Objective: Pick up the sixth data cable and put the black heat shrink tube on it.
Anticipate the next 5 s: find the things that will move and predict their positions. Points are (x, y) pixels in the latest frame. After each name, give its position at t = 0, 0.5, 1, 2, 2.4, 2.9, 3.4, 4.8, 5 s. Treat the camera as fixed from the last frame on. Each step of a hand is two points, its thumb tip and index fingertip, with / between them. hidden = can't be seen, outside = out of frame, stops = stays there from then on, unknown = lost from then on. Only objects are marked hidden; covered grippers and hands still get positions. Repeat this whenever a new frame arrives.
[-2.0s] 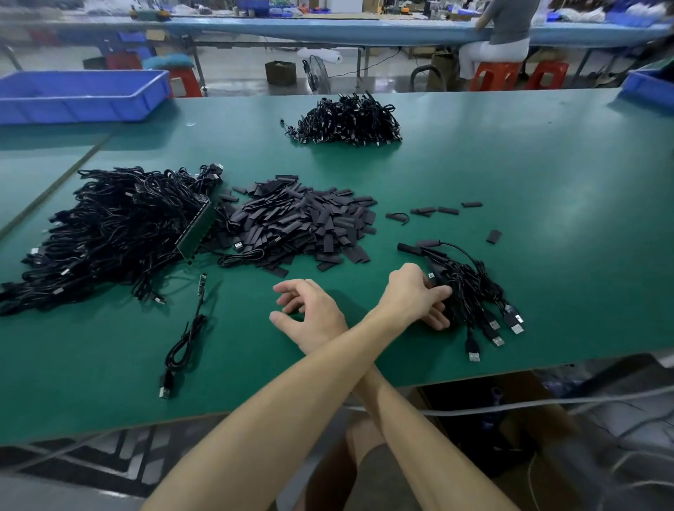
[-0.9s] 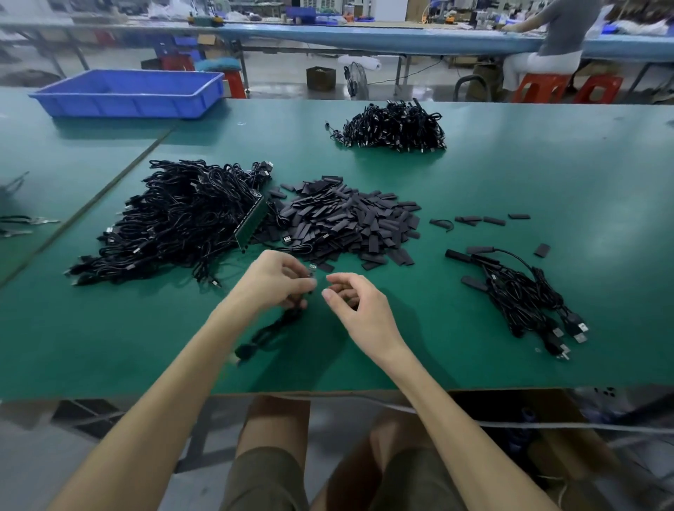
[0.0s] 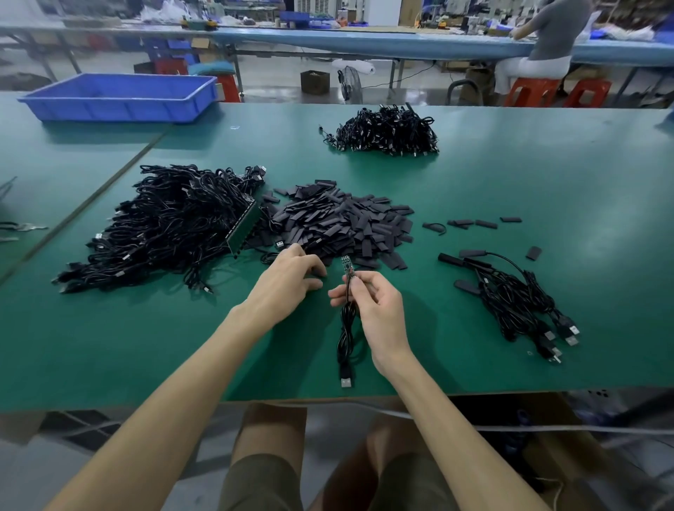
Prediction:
bundled black USB cable: (347, 327) (347, 326) (344, 332) (345, 336) (344, 337) (344, 333) (345, 333) (347, 341) (347, 342)
black heat shrink tube: (316, 271) (315, 271) (313, 296) (308, 298) (310, 299) (320, 292) (322, 294) (300, 289) (300, 291)
left hand: (320, 283)/(323, 275) (313, 277)/(324, 263) (318, 296)/(313, 290) (311, 298)/(314, 289) (313, 296)/(316, 290) (318, 288)/(320, 289) (326, 299)/(330, 295) (301, 295)/(301, 290) (299, 297)/(300, 291)
right hand: (355, 281)/(344, 283) (356, 279)/(346, 282) (334, 288)/(340, 279) (336, 292)/(334, 284) (335, 292)/(333, 285) (336, 285)/(335, 277) (337, 285)/(337, 275) (334, 297)/(321, 283) (334, 300)/(318, 286)

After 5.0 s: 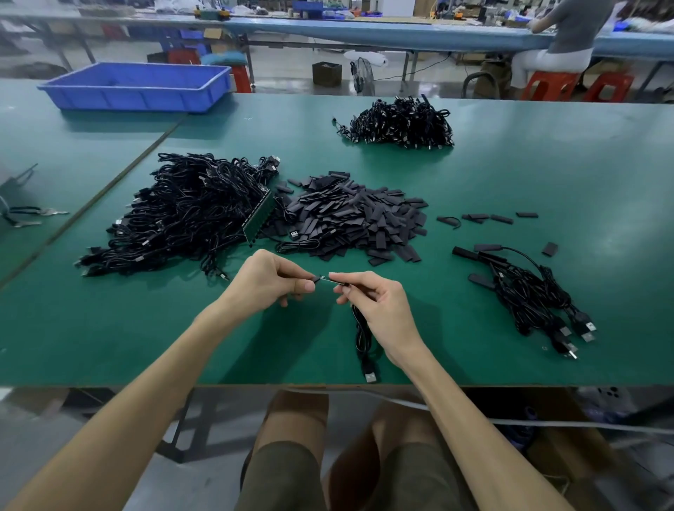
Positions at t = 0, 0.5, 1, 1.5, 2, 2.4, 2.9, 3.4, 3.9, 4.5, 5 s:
bundled black USB cable: (361, 331) (361, 334) (370, 339) (373, 340) (376, 345) (374, 345) (364, 338) (364, 340) stops
black heat shrink tube: (314, 280) (311, 285) (313, 288) (321, 294) (321, 301) (321, 299) (315, 294) (316, 295) (318, 298) stops
left hand: (314, 286)/(315, 280) (310, 295)/(317, 284) (316, 297)/(322, 285) (322, 300)/(330, 293) (317, 305)/(323, 306) (328, 301)/(327, 308) (312, 293)/(315, 298) (312, 292)/(318, 293) (314, 296)/(322, 295) (313, 300)/(321, 295) (315, 302)/(324, 299)
right hand: (347, 290)/(333, 276) (343, 294)/(328, 282) (339, 292)/(329, 286) (335, 295)/(341, 296) (331, 300)/(337, 301) (331, 302)/(336, 302) (329, 295)/(333, 298) (331, 298)/(332, 300) (328, 301)/(331, 305) stops

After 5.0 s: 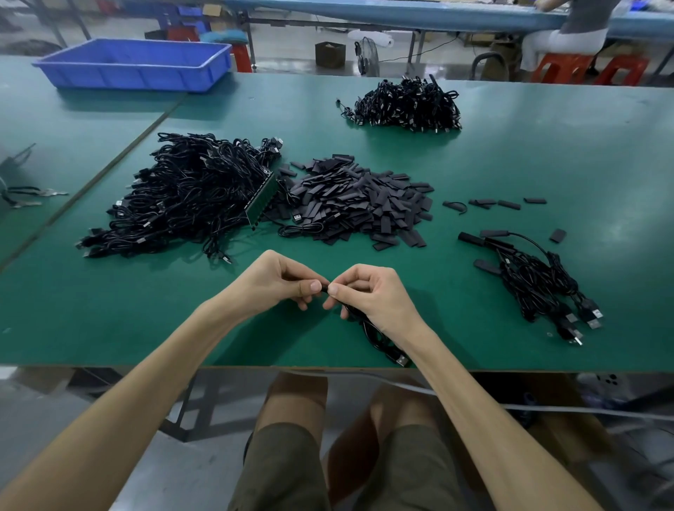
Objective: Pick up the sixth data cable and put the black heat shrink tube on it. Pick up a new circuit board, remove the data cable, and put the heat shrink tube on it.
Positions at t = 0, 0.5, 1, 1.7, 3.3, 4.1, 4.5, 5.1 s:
bundled black USB cable: (370, 329) (368, 324) (368, 326) (368, 326) (487, 297) (509, 292) stops
black heat shrink tube: (322, 287) (321, 276) (320, 274) (320, 274) (472, 240) (475, 245) stops
green circuit board with cables: (261, 198) (261, 198) (261, 198) (261, 198) (261, 198) (261, 198) (263, 188) (265, 172)
left hand: (319, 286)/(328, 283) (310, 275)/(317, 266) (312, 271)/(313, 262) (314, 267)/(310, 261) (485, 278)/(476, 284) (474, 263)/(480, 253) (258, 203)/(241, 194) (254, 181)/(254, 190)

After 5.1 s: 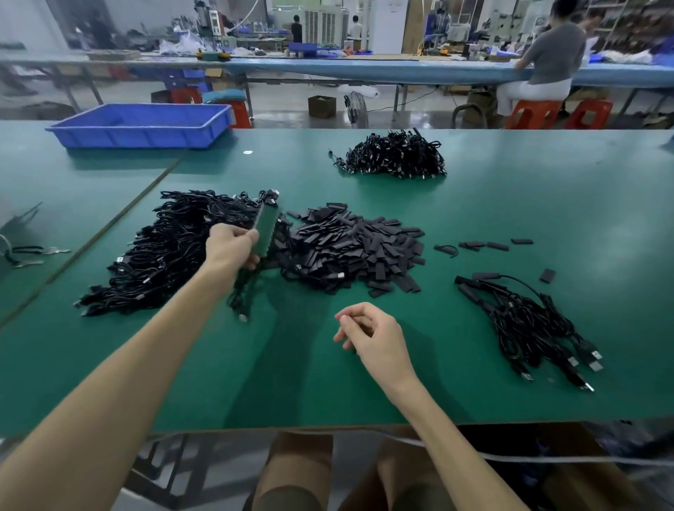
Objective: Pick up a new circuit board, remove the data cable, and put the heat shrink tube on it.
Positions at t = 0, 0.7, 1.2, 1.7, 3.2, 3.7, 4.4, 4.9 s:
green circuit board with cables: (264, 227) (328, 258) (303, 307) (313, 307) (299, 328) (301, 332) (284, 334) (247, 323)
bundled black USB cable: hidden hidden hidden hidden (342, 298) (342, 298) (351, 305) (368, 303)
left hand: (254, 235)/(254, 243) (306, 267)/(306, 274) (280, 297)/(279, 298) (326, 303)/(325, 288) (329, 315)/(331, 314) (329, 312)/(331, 309) (321, 320)/(314, 311) (277, 329)/(270, 322)
right hand: (345, 320)/(340, 322) (363, 299)/(351, 311) (359, 299)/(369, 290) (357, 302)/(349, 298) (336, 326)/(336, 314) (338, 327)/(344, 322) (367, 306)/(369, 298) (404, 301)/(404, 296)

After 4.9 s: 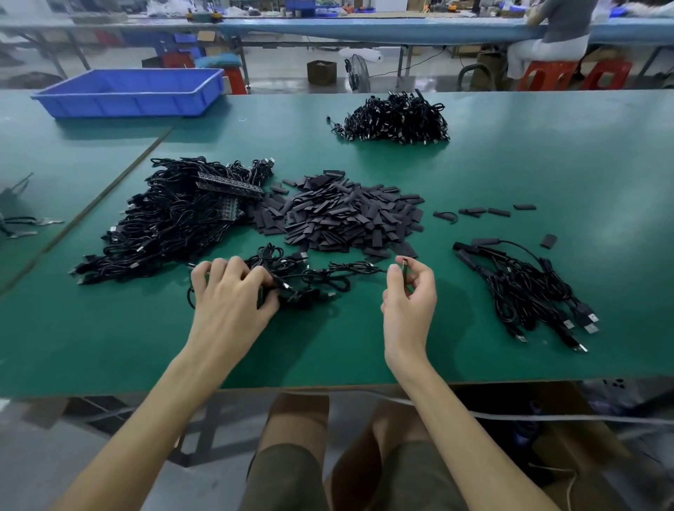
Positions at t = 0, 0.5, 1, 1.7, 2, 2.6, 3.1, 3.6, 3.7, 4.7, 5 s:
green circuit board with cables: (232, 282) (199, 268) (162, 254) stops
bundled black USB cable: (360, 268) (364, 277) (367, 276) (347, 279) (333, 273) (315, 266) (314, 270) stops
black heat shrink tube: hidden hidden hidden hidden hidden (376, 244) (376, 258) (365, 266) (364, 266) (366, 267) (372, 267)
left hand: (269, 294)/(262, 287) (235, 285)/(238, 275) (328, 290)/(319, 261) (379, 270)/(380, 265) (358, 270)/(359, 268) (341, 257)/(344, 265) (337, 263)/(343, 270) (325, 266)/(332, 272) stops
right hand: (396, 265)/(396, 259) (414, 269)/(404, 264) (413, 266)/(410, 263) (393, 265)/(394, 261) (373, 270)/(380, 262) (371, 248)/(373, 234) (387, 259)/(376, 249) (366, 267)/(363, 261) (364, 267)/(362, 263) (360, 270)/(354, 256) (368, 266)/(360, 258)

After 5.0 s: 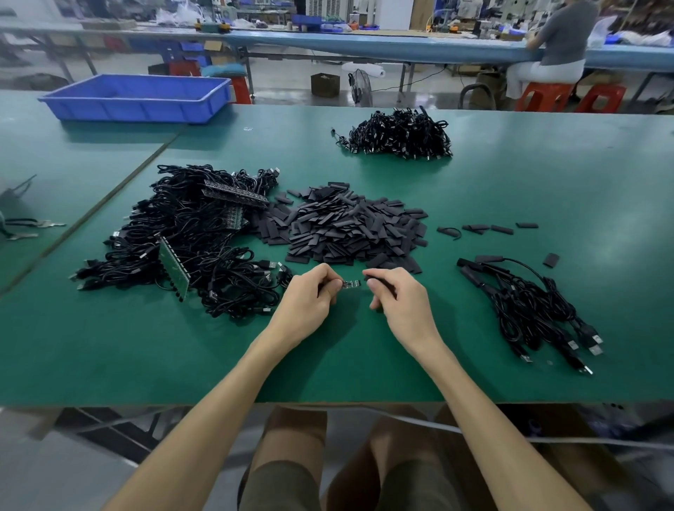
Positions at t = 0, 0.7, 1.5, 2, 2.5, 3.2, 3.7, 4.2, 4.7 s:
bundled black USB cable: (316, 286) (317, 286) (317, 287) (318, 289) (321, 288) (322, 289) (325, 293) stops
black heat shrink tube: (378, 282) (374, 287) (368, 292) (365, 295) (375, 287) (371, 289) (373, 293) stops
left hand: (336, 280)/(339, 289) (339, 283)/(340, 292) (335, 283)/(340, 290) (339, 287)/(345, 294) (347, 289)/(352, 285) (351, 289)/(352, 283) (352, 294)/(355, 288) (351, 288)/(351, 288) (350, 289)/(348, 292)
right hand: (374, 281)/(366, 273) (375, 288)/(364, 284) (366, 296)/(356, 285) (362, 299)/(359, 295) (370, 294)/(368, 287) (361, 293)/(356, 285) (365, 296)/(358, 291) (367, 295)/(359, 289) (364, 301)/(359, 291)

